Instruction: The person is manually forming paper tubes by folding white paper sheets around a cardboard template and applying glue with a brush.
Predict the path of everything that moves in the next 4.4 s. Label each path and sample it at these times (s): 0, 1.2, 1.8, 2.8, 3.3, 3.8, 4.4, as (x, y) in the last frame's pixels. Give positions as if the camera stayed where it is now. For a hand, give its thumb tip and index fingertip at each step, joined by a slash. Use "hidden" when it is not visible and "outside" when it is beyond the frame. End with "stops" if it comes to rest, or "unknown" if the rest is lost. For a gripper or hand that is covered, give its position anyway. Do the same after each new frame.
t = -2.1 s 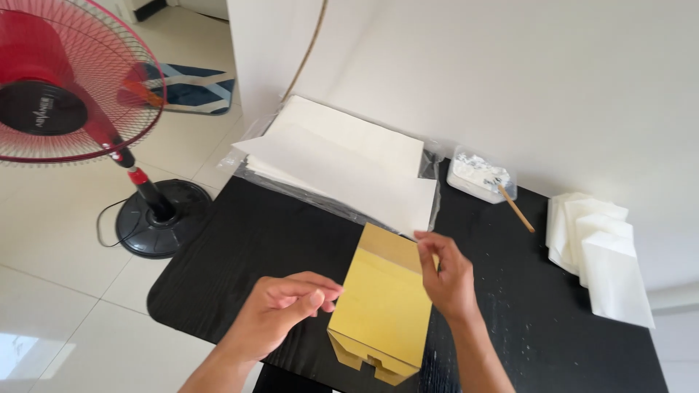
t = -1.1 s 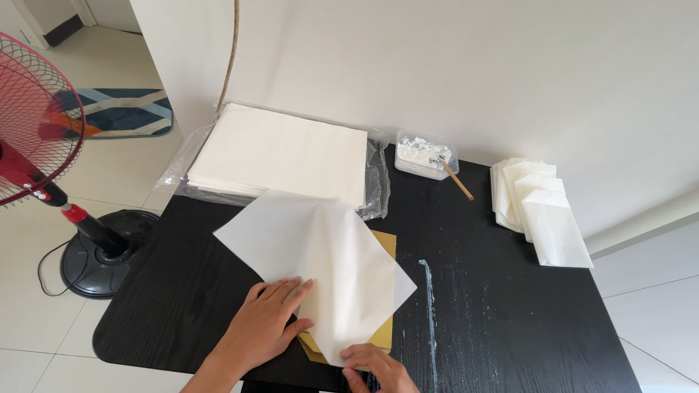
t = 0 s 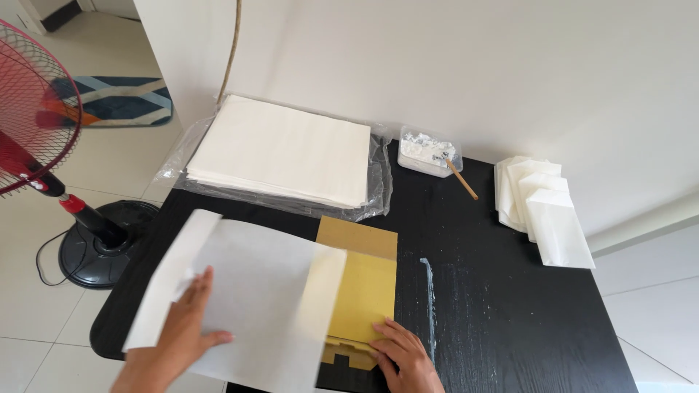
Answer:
white paper sheet: (242, 300) (320, 353) (313, 332) (303, 331) (279, 356) stops
yellow cardboard template: (358, 293) (343, 294) (342, 287) (338, 290) (335, 296) (346, 303) (333, 312)
left hand: (231, 339)/(208, 269) (282, 324)/(256, 275) (283, 314)/(270, 275) (307, 335)/(275, 273) (297, 342)/(270, 275) (297, 387)/(269, 289) (290, 370)/(261, 312)
right hand: (374, 353)/(370, 345) (378, 343)/(373, 341) (372, 340)/(369, 333) (374, 330)/(385, 313) (408, 291)/(400, 280) (414, 257)/(415, 254) (374, 253)/(386, 265)

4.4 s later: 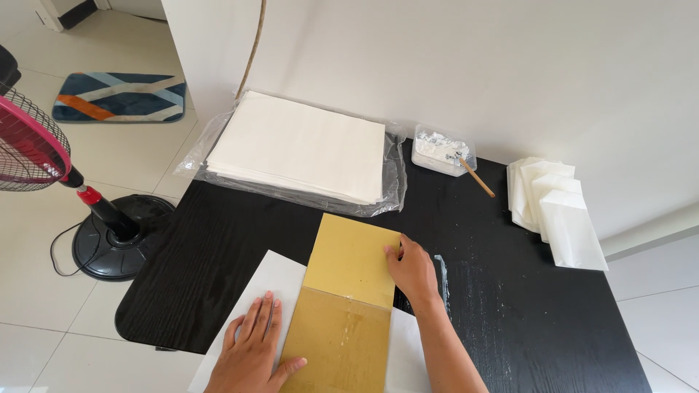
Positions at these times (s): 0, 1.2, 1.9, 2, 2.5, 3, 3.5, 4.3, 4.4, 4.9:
white paper sheet: (306, 338) (357, 307) (356, 306) (352, 308) (352, 305) (353, 304) (346, 304) stops
yellow cardboard template: (348, 306) (350, 285) (352, 275) (350, 275) (355, 275) (358, 275) (357, 273) (357, 272) (357, 274) (363, 272)
left hand: (307, 361)/(279, 302) (314, 318)/(302, 278) (316, 301)/(309, 264) (315, 301)/(304, 264) (320, 296)/(309, 263) (321, 297)/(312, 260) (323, 296)/(310, 260) (319, 290)/(308, 257) (319, 293)/(306, 260) (320, 297)/(312, 265)
right hand: (389, 248)/(402, 260) (372, 333)/(396, 297) (369, 322)/(397, 285) (370, 323)/(397, 287) (365, 332)/(400, 284) (367, 328)/(400, 284) (367, 326)/(402, 283) (367, 366)/(370, 328) (380, 350)/(374, 334) (388, 346)/(388, 329)

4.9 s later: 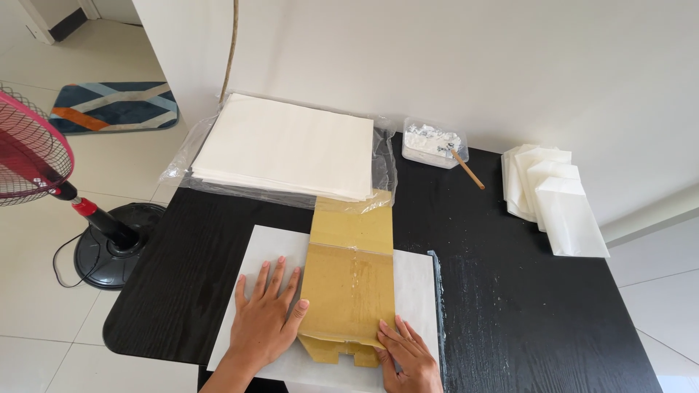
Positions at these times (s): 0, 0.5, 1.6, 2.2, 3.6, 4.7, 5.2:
white paper sheet: (328, 309) (328, 309) (328, 309) (328, 309) (344, 322) (346, 318) (347, 314)
yellow cardboard template: (349, 274) (352, 267) (350, 267) (351, 267) (368, 262) stops
left hand: (306, 302)/(297, 269) (309, 303)/(299, 269) (308, 304)/(301, 268) (308, 304)/(302, 268) (328, 308)/(316, 270) (344, 314)/(338, 249) (341, 338)/(336, 261)
right hand: (378, 347)/(378, 331) (374, 335)/(376, 319) (377, 342)/(375, 325) (364, 348)/(373, 329) (365, 335)/(374, 310) (364, 332)/(375, 303) (349, 329)/(374, 297)

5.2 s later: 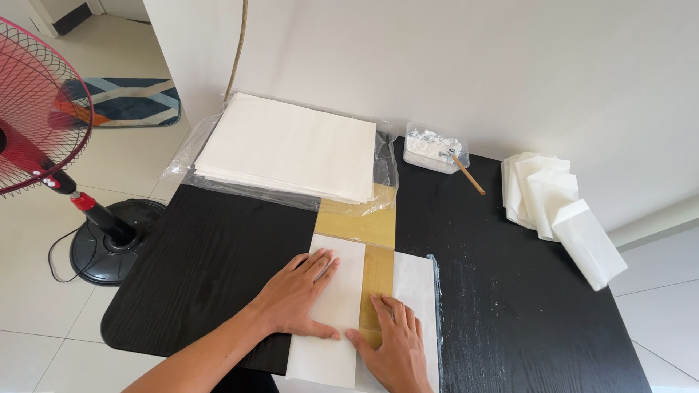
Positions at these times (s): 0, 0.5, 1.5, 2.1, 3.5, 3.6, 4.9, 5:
left hand: (341, 338)/(338, 261) outside/(314, 295) (303, 346)/(311, 305) (358, 311)/(363, 258) (358, 313)/(357, 252) (359, 314)/(358, 252) (361, 310)/(363, 258) (361, 310)/(362, 258)
right hand: (349, 329)/(374, 297) (350, 330)/(375, 297) (348, 331)/(374, 299) (373, 291)/(398, 259) (363, 291)/(382, 307) (363, 291)/(380, 307) (361, 283)/(365, 299) (363, 286)/(365, 300)

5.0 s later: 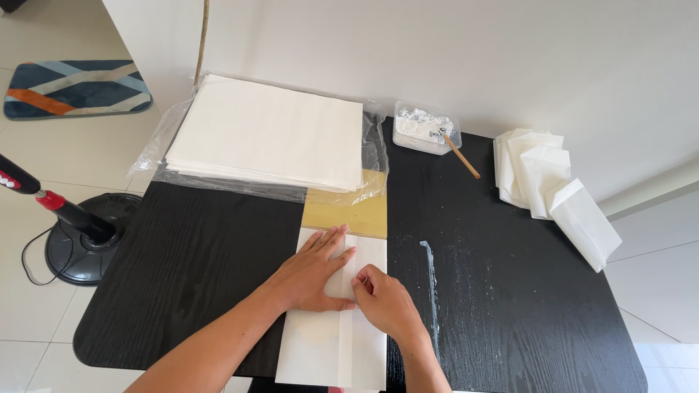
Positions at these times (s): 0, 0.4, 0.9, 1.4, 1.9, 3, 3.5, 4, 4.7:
right hand: (359, 281)/(362, 295) (380, 302)/(377, 288) (380, 303)/(381, 274) (385, 268)/(382, 244) (383, 327)/(387, 282) (384, 360)/(385, 313) (384, 281)/(381, 252) (378, 300)/(385, 255) (379, 384)/(381, 314)

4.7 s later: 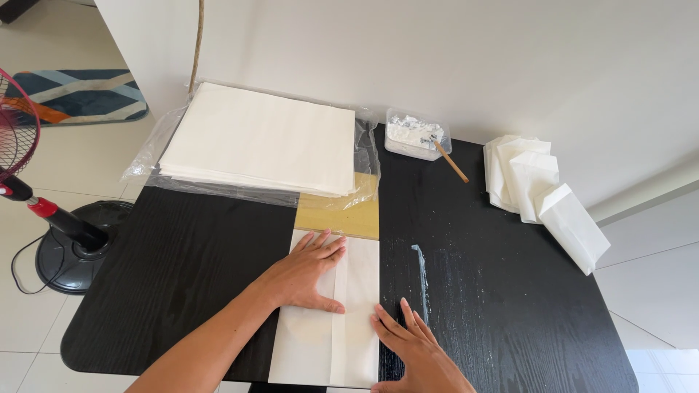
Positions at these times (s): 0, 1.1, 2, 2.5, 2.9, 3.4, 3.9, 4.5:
left hand: (345, 313)/(345, 247) (336, 302)/(344, 247) (340, 300)/(343, 236) (344, 311)/(344, 241) (343, 312)/(342, 241) (341, 311)/(343, 241) (344, 311)/(343, 242) (387, 268)/(386, 242)
right hand: (368, 388)/(371, 317) (274, 384)/(268, 331) (363, 365)/(390, 330) (415, 355)/(426, 335) (419, 356)/(422, 335) (421, 364)/(418, 339) (446, 333)/(456, 316) (443, 169)/(447, 155)

